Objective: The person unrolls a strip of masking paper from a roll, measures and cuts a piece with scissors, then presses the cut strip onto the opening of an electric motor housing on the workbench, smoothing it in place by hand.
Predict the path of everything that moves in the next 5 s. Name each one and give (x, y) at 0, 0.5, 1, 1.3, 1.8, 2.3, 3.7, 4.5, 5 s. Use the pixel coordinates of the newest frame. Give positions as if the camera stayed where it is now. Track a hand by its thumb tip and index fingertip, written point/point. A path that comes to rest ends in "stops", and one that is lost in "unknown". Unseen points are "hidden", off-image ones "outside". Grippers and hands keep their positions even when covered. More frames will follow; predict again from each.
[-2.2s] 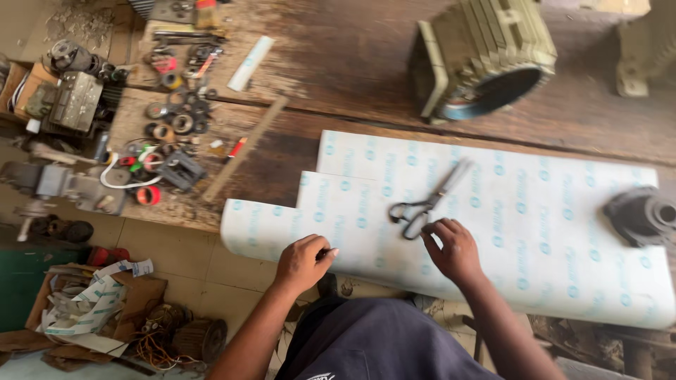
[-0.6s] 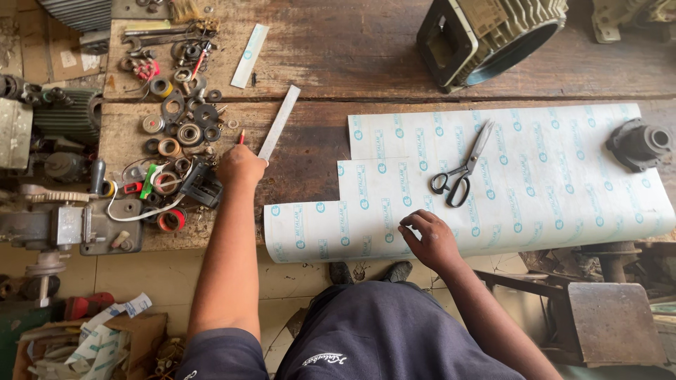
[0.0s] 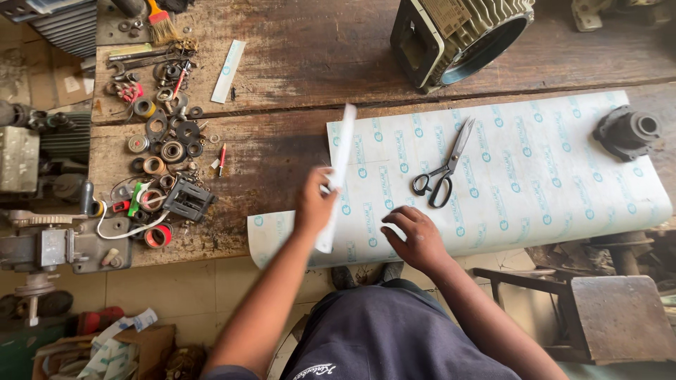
steel ruler: (337, 177) (353, 188) (331, 172) (333, 167) (335, 167) (335, 169) (334, 172) (328, 172) (327, 176)
left hand: (341, 191)/(334, 170) (340, 190)/(342, 168) (336, 187)/(330, 158) (338, 190)/(335, 158) (341, 194)/(337, 158) (343, 194)/(337, 159) (339, 193)/(334, 158) (334, 190)/(330, 154) (333, 187)/(329, 153)
right hand: (383, 231)/(386, 223) (345, 231)/(346, 205) (338, 221)/(338, 197) (340, 226)/(340, 203) (342, 228)/(343, 204) (342, 228)/(344, 206) (340, 227)/(341, 206) (335, 223)/(336, 202) (335, 224)/(334, 201)

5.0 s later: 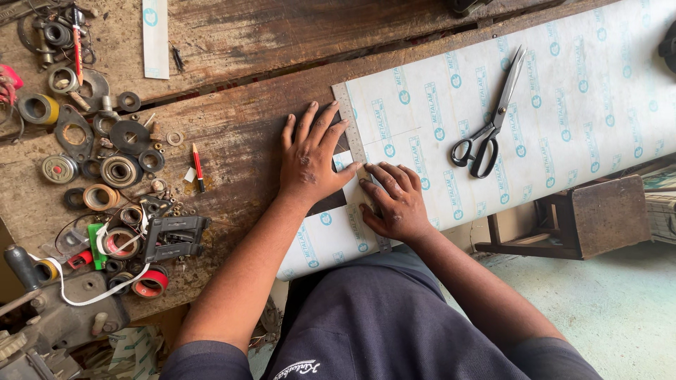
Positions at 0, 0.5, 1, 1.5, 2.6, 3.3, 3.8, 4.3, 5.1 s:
left hand: (357, 164)/(344, 122) (357, 164)/(345, 123) (353, 155)/(344, 119) (346, 149)/(335, 106) (296, 196)/(272, 174) (292, 194)/(267, 174) (303, 191)/(278, 173) stops
right hand: (366, 208)/(362, 184) (365, 206)/(363, 182) (364, 203)/(363, 179) (365, 202)/(362, 177) (449, 172)/(460, 172) (447, 171)/(455, 169) (452, 168)/(464, 169) stops

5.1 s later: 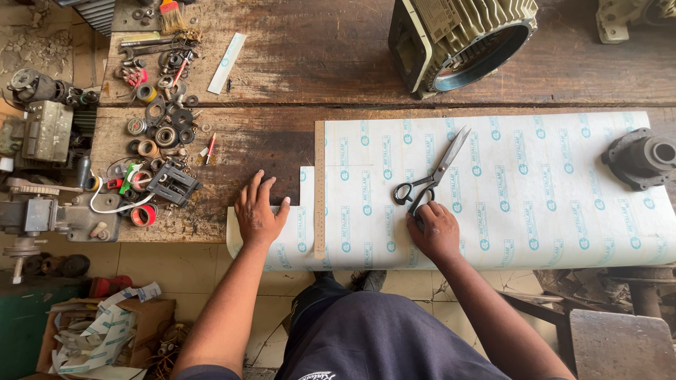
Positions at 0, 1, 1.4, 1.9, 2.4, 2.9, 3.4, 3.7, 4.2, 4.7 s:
steel ruler: (320, 190) (320, 190) (320, 190) (320, 190) (319, 188) (297, 184) (287, 185) stops
right hand: (411, 216)/(420, 220) (410, 214)/(422, 219) (410, 215)/(421, 220) (410, 214)/(420, 219) (411, 215)/(421, 218) (411, 216)/(422, 218) (414, 201)/(427, 217) (418, 204)/(429, 219) (421, 204)/(433, 221) (428, 201)/(440, 205)

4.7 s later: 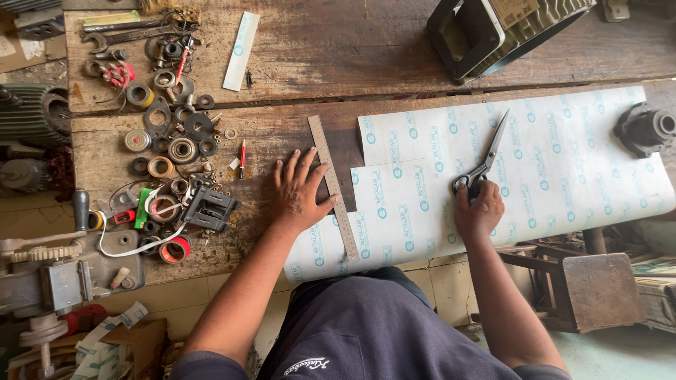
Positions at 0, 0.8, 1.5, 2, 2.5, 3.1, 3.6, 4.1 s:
steel ruler: (334, 188) (360, 213) (388, 217) (374, 183) stops
cut strip of white printed paper: (241, 51) (241, 51) (241, 51) (241, 51) (241, 51) (242, 52) (331, 80) (386, 215)
left hand: (338, 199)/(326, 165) (368, 233)/(354, 193) (398, 234)/(384, 182) (382, 198)/(377, 151) (384, 191)/(379, 152) (226, 86)/(219, 77) (285, 97)/(281, 91) (361, 184)/(361, 174)
right hand: (462, 185)/(474, 188) (469, 187)/(475, 181) (469, 186)/(476, 182) (472, 187)/(486, 179) (471, 183)/(484, 177) (468, 184)/(479, 180) (464, 187)/(476, 179) (442, 202)/(457, 185)

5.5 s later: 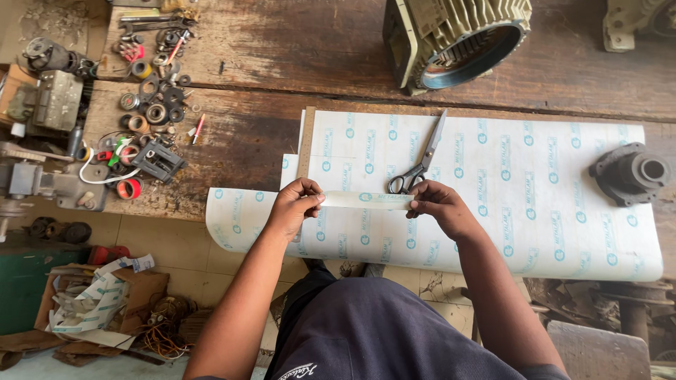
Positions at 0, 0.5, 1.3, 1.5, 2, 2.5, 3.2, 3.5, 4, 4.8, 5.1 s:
cut strip of white printed paper: (365, 201) (367, 205) (361, 214) (360, 208) (364, 211) (361, 210) (324, 203) (305, 195) (300, 190) (289, 172) (286, 172)
left hand: (323, 196)/(318, 195) (323, 198)/(321, 193) (315, 209)/(315, 204) (315, 205)/(314, 201) (317, 216)/(319, 207) (316, 214)/(315, 212) (284, 202)/(284, 204) (267, 188)/(268, 187) (267, 172)/(267, 170) (289, 184)/(283, 159) (282, 184)/(285, 161)
right hand: (413, 204)/(412, 199) (415, 213)/(415, 209) (406, 218)/(410, 215) (404, 212)/(407, 209) (409, 216)/(410, 207) (405, 216)/(406, 211) (371, 200)/(370, 198) (354, 197)/(352, 196) (346, 201)/(344, 199) (318, 207)/(336, 190) (331, 203)/(339, 199)

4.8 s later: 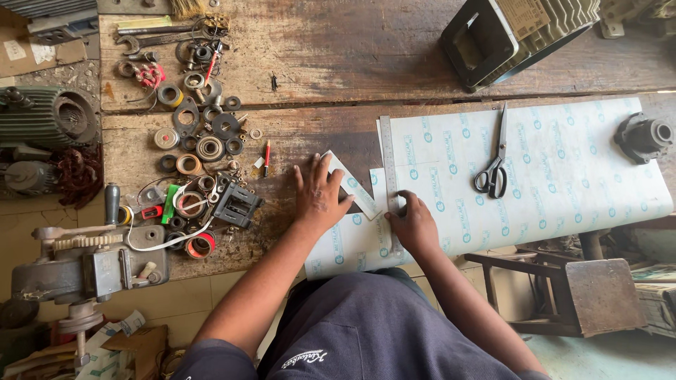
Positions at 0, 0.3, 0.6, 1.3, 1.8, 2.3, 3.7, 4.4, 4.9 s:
steel ruler: (391, 187) (390, 188) (362, 201) (356, 224) (354, 218) stops
cut strip of white printed paper: (352, 186) (346, 188) (344, 193) (336, 176) (331, 169) (328, 165) (329, 158) stops
short red pencil: (266, 157) (266, 157) (266, 157) (266, 157) (266, 157) (266, 157) (269, 157) (327, 197) (373, 229)
left hand: (352, 198)/(340, 174) (345, 199)/(342, 175) (346, 201)/(333, 159) (353, 206)/(336, 166) (353, 207)/(335, 168) (355, 206)/(334, 167) (350, 207)/(333, 170) (349, 205)/(329, 167) (345, 204)/(326, 165)
right hand: (389, 215)/(402, 194) (396, 208)/(400, 202) (379, 231)/(379, 210) (360, 224)/(357, 208) (366, 218)/(358, 204) (367, 221)/(357, 205) (283, 154)/(279, 145) (398, 201)/(396, 197) (366, 228)/(366, 222)

